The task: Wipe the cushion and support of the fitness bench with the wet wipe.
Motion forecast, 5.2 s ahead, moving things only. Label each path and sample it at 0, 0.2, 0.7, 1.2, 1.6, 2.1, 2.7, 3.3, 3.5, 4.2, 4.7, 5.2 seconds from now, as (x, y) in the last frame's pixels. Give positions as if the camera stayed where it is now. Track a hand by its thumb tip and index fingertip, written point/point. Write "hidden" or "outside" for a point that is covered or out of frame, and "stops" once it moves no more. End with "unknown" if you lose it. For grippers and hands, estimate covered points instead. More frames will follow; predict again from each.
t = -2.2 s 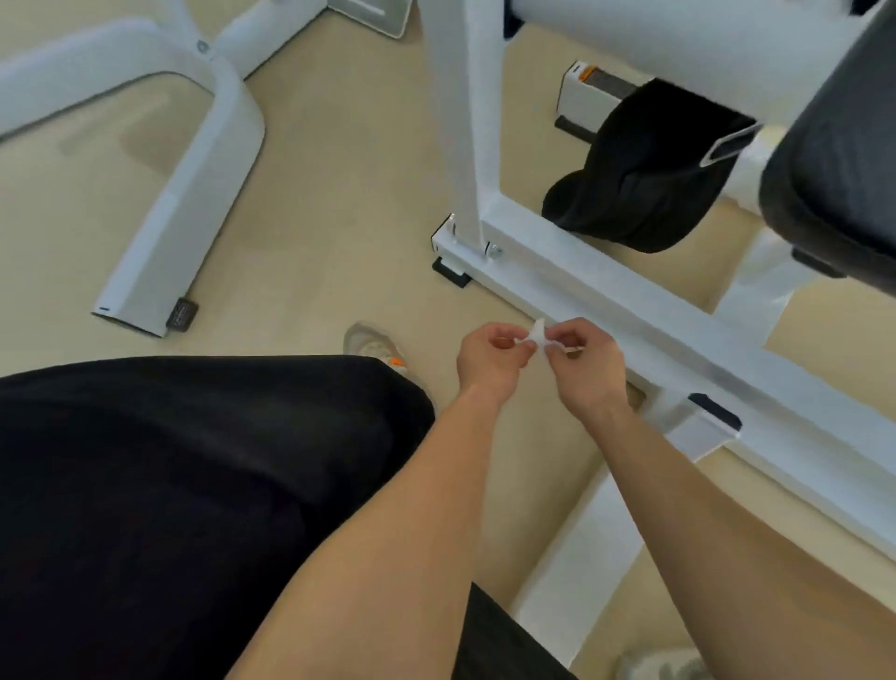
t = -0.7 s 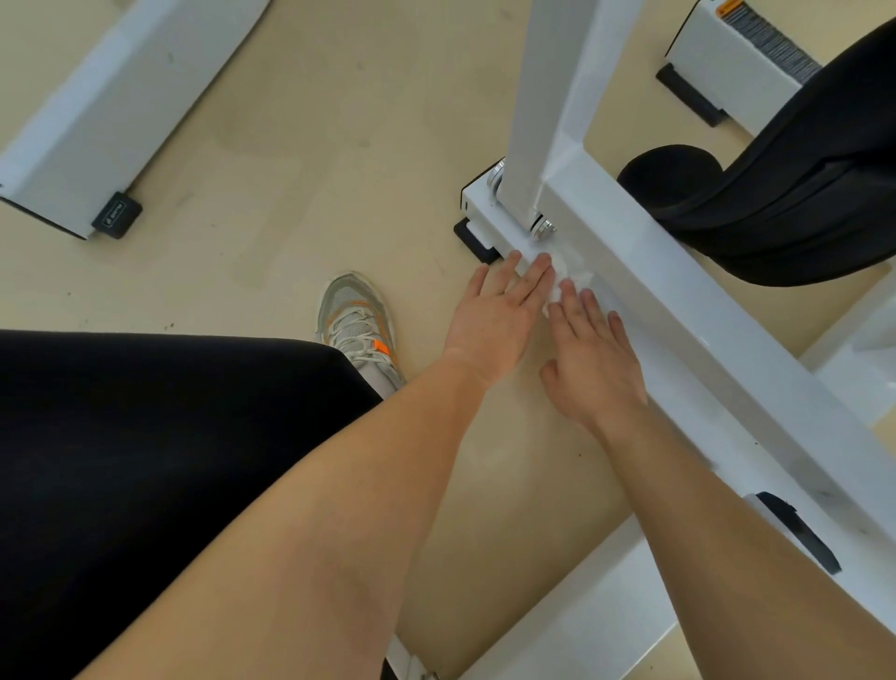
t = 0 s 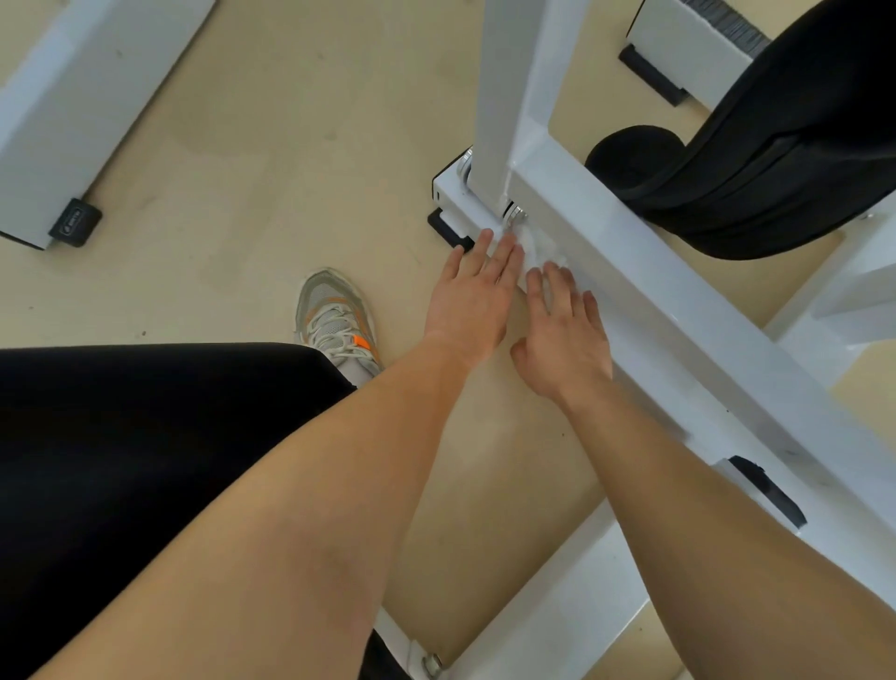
white wet wipe: (529, 258) (538, 260) (537, 255) (604, 313) (633, 354) (600, 321) (586, 305) (632, 351) (655, 373) (630, 413) (842, 611) (823, 544)
left hand: (494, 293)/(512, 239) (495, 296)/(519, 245) (500, 287)/(522, 237) (553, 339)/(587, 295) (573, 372)/(615, 335) (539, 341)/(588, 308) (528, 325)/(573, 288) (581, 362)/(624, 327) (618, 371)/(654, 347) (635, 406)/(625, 405) (831, 606)/(833, 595) (766, 601)/(821, 544)
right hand: (526, 337)/(540, 266) (531, 347)/(542, 279) (531, 334)/(543, 264) (569, 385)/(601, 322) (578, 424)/(631, 368) (563, 386)/(609, 332) (555, 385)/(592, 319) (582, 420)/(642, 366) (606, 435)/(670, 388) (636, 421)/(630, 389) (851, 624)/(848, 613) (831, 600)/(823, 554)

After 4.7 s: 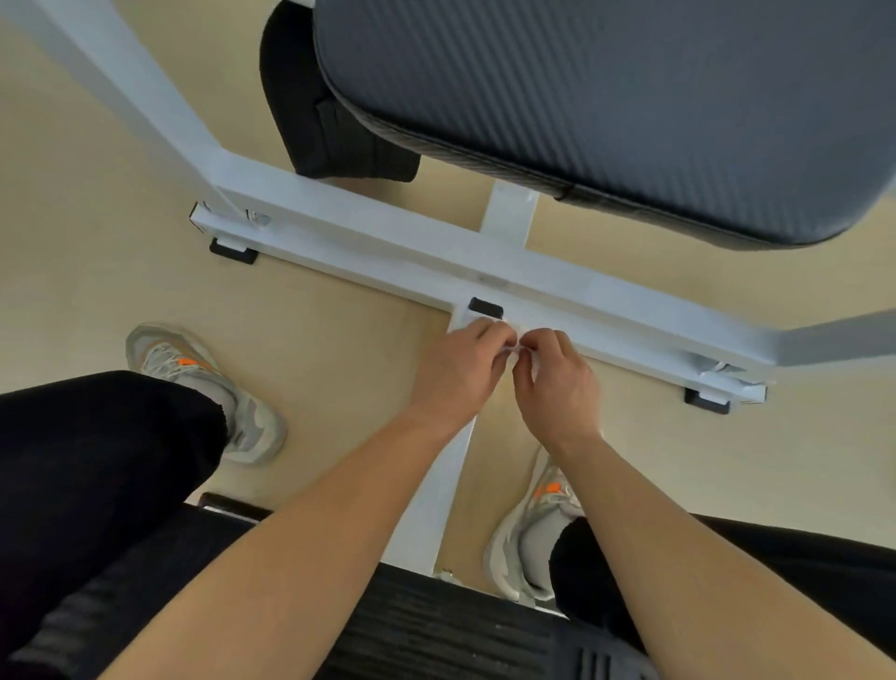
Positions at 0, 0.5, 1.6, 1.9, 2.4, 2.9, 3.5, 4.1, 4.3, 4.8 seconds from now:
white wet wipe: (518, 348) (543, 325) (617, 349) (579, 332) (654, 357) (670, 364) (649, 363) (726, 383) (716, 384) (739, 389)
left hand: (506, 348)/(508, 342) (530, 377)/(537, 325) (582, 377)/(606, 337) (549, 367)/(569, 326) (619, 378)/(645, 345) (636, 377)/(668, 351) (614, 371)/(647, 351) (648, 379)/(656, 362) (639, 375)/(650, 356) (646, 379)/(658, 357)
right hand: (528, 352)/(527, 348) (564, 355)/(554, 332) (623, 400)/(632, 350) (595, 380)/(595, 329) (656, 402)/(670, 356) (668, 409)/(685, 362) (648, 371)/(644, 362) (707, 402)/(714, 386) (680, 413)/(707, 385) (711, 424)/(740, 388)

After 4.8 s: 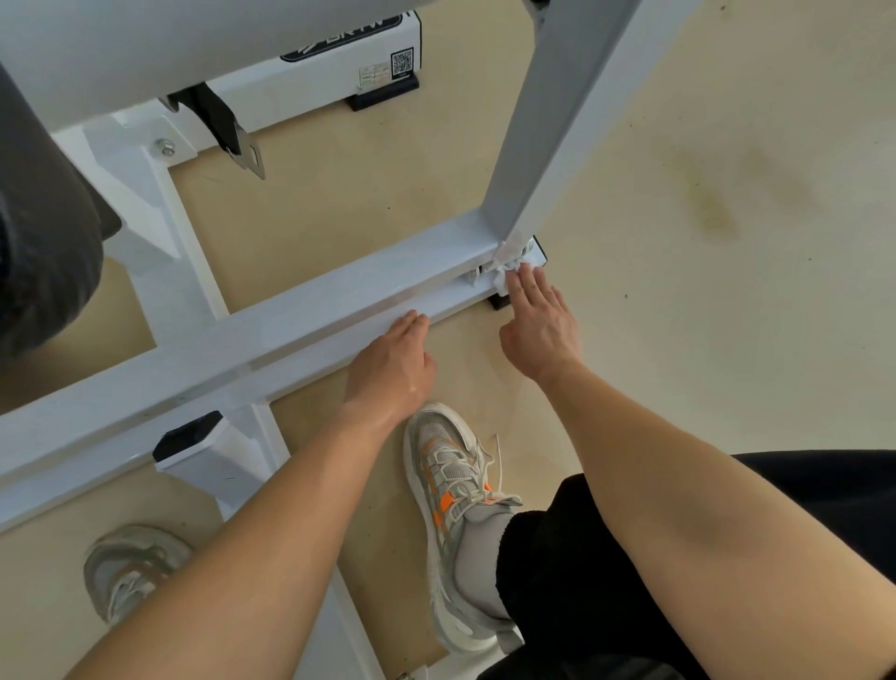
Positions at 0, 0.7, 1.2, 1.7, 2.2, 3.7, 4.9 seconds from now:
white wet wipe: (514, 272) (461, 292) (375, 331) (254, 547) outside outside hidden
left hand: (419, 346)/(419, 309) (378, 374)/(372, 334) (334, 423)/(332, 380) (246, 582)/(201, 509) outside outside unknown
right hand: (517, 323)/(515, 269) (459, 349)/(463, 295) (408, 374)/(381, 323) (308, 577)/(251, 518) outside outside unknown

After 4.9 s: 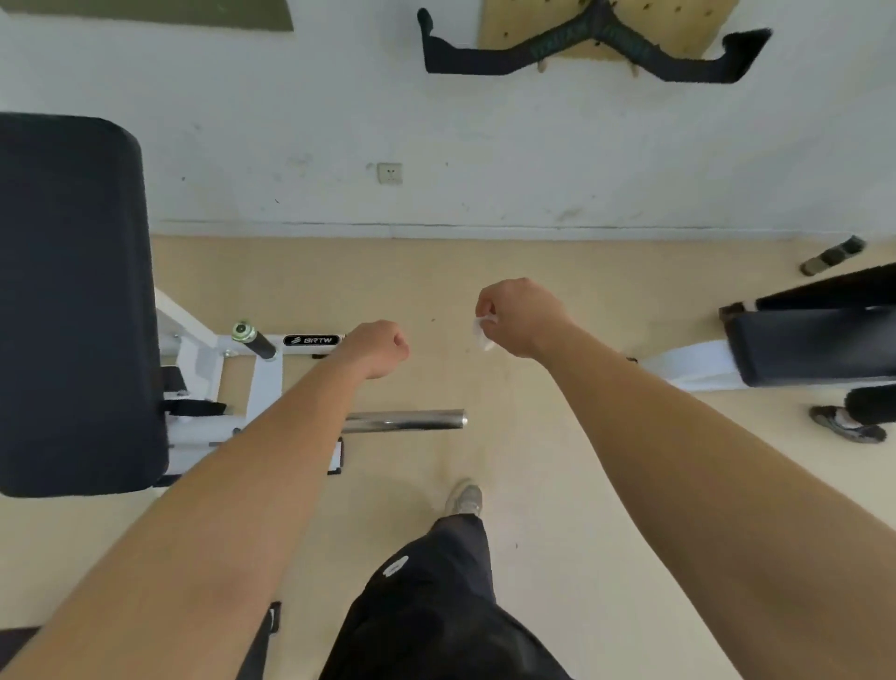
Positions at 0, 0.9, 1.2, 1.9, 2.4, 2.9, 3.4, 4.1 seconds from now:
white wet wipe: (484, 332) (370, 210) (321, 248) (266, 341) (294, 346) (320, 347) (338, 343) (308, 347)
left hand: (399, 350)/(399, 359) (350, 269)/(353, 277) (321, 294)/(327, 298) (288, 347)/(271, 350) (294, 354)/(282, 359) (312, 357)/(301, 358) (342, 345)/(334, 350) (312, 353)/(311, 355)
right hand: (490, 317)/(475, 315) (365, 202)/(363, 208) (315, 240)/(315, 246) (267, 332)/(266, 339) (308, 336)/(295, 347) (333, 336)/(318, 348) (346, 334)/(337, 345) (309, 344)/(302, 348)

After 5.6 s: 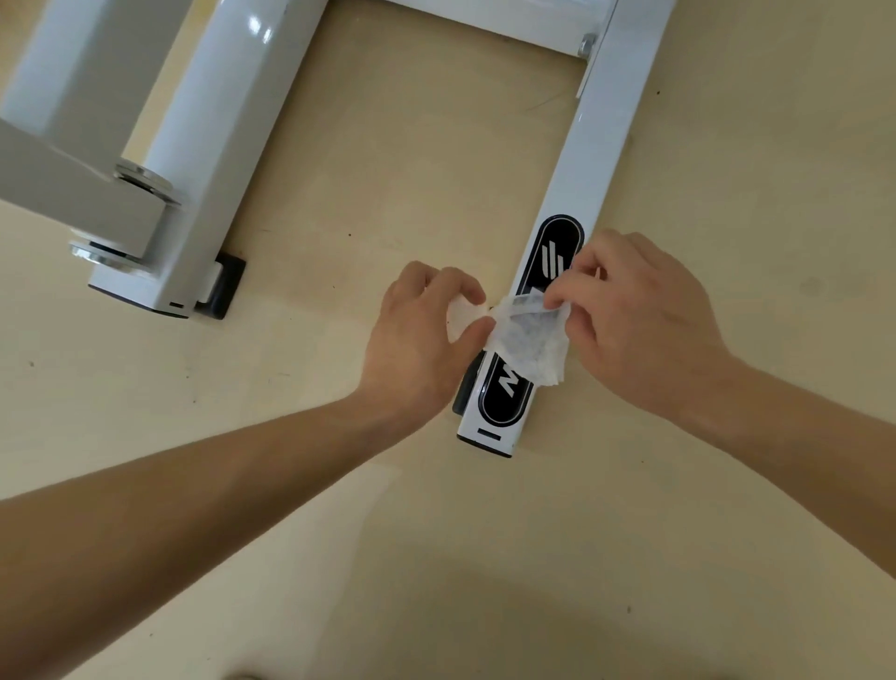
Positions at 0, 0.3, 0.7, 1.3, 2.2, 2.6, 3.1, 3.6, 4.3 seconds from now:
white wet wipe: (524, 334) (502, 360) (478, 386) (512, 284) (570, 181) (613, 58) (640, 45) (591, 208) (523, 397)
left hand: (488, 319)/(480, 299) (474, 351)/(487, 350) (469, 383)/(469, 371) (498, 324)/(511, 290) (544, 201)/(546, 167) (605, 71)/(596, 71) (626, 74)/(641, 26) (555, 252)/(586, 209) (471, 449)/(505, 387)
right hand: (585, 301)/(564, 301) (530, 371)/(514, 322) (507, 463)/(504, 374) (517, 362)/(534, 266) (588, 220)/(593, 152) (627, 92)/(634, 28) (630, 97)/(654, 55) (580, 286)/(600, 218) (513, 478)/(553, 382)

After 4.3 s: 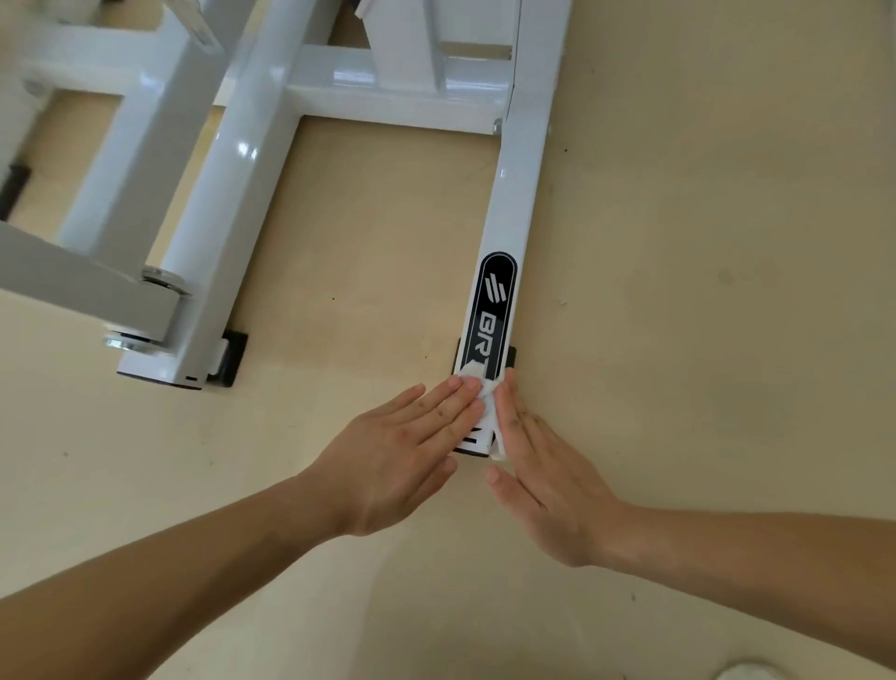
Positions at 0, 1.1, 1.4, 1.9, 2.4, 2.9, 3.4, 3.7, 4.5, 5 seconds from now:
white wet wipe: (486, 400) (489, 187) (444, 122) (386, 9) (411, 37) (380, 63) (404, 64) outside (378, 24) (444, 76)
left hand: (450, 452)/(472, 396) (455, 170)/(455, 164) (399, 109)/(417, 89) (332, 81)/(354, 75) (310, 84)/(333, 82) (313, 127)/(333, 130) (303, 150)/(319, 153) (298, 131)/(314, 134) (319, 128)/(323, 134) (416, 70)/(419, 50)
right hand: (485, 466)/(509, 383) (479, 174)/(465, 148) (426, 84)/(420, 65) (426, 36)/(408, 19) (446, 101)/(400, 60) (418, 123)/(378, 91) (443, 95)/(390, 69) (429, 47)/(370, 4) (420, 82)/(377, 58) (437, 70)/(436, 57)

